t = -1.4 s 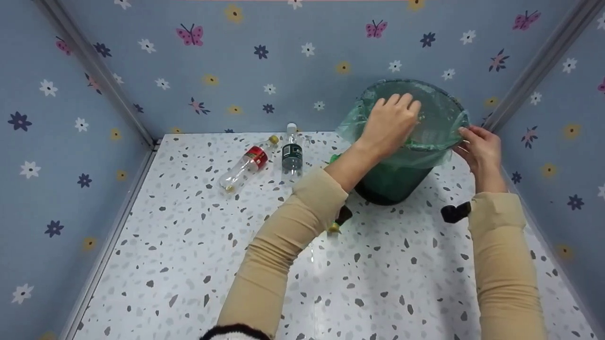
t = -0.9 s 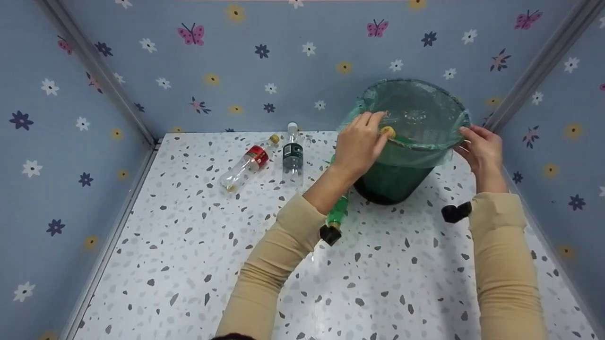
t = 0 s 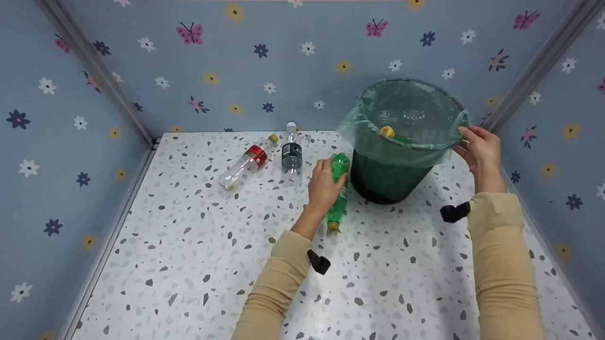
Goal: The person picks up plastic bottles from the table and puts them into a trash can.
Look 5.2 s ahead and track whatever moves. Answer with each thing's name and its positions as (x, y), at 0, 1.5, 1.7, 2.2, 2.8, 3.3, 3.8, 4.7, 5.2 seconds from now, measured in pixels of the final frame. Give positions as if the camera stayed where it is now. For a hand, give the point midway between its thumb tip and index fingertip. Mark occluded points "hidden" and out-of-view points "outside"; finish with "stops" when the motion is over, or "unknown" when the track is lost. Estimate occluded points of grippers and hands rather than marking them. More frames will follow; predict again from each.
green plastic bottle with yellow cap: (339, 192) (337, 189) (337, 188) (332, 183) (326, 167) (328, 147) (341, 122) (391, 97) (399, 107)
left hand: (333, 161) (331, 193) (332, 194) (327, 189) (318, 173) (319, 158) (325, 141) (359, 107) (379, 106)

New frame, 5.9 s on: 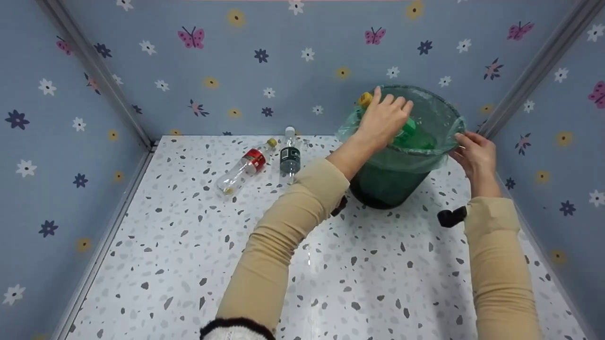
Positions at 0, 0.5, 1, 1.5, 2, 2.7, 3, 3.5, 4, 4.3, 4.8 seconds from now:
clear bottle with dark green label and white cap: (290, 158) (290, 158) (290, 158) (290, 158) (290, 158) (289, 152) (290, 151) (291, 150) (297, 146) (304, 135) (317, 107)
left hand: (395, 111) (378, 109) (331, 118) (298, 138) (284, 159) (282, 167) (282, 168) (284, 169) (283, 164) (286, 157) (292, 144)

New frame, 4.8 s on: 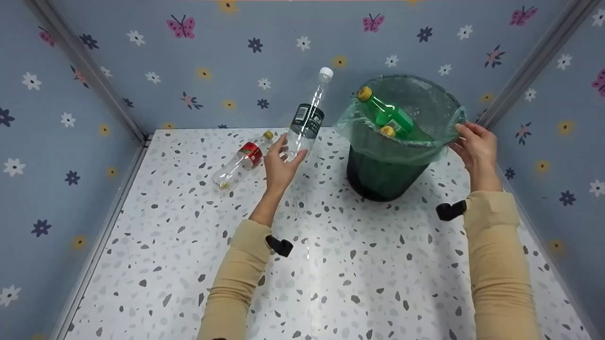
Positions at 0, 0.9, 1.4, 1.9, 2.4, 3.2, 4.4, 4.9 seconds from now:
clear bottle with dark green label and white cap: (308, 117) (360, 99) (391, 104) (409, 111) (419, 121) (418, 123) stops
left hand: (289, 137) (325, 114) (364, 107) (393, 104) (415, 101) (411, 111) (273, 122) (233, 143)

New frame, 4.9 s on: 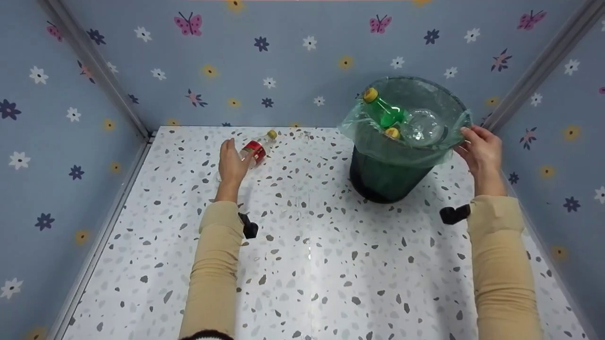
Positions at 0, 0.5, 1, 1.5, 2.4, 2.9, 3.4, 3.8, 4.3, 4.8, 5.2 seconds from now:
clear bottle with red label and yellow cap: (249, 157) (249, 157) (249, 157) (249, 158) (264, 149) (283, 132) (311, 115) (343, 100) (378, 90) (395, 91) (407, 90)
left hand: (237, 141) (229, 162) (232, 163) (228, 167) (241, 160) (255, 145) (277, 131) (305, 112) (342, 92) (367, 84) (389, 79)

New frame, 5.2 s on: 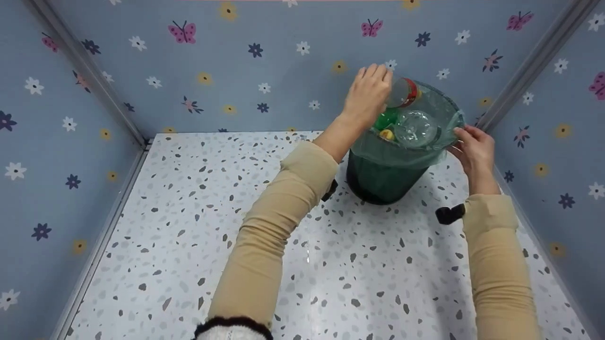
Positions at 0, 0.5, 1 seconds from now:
left hand: (381, 82) (390, 93) (377, 94)

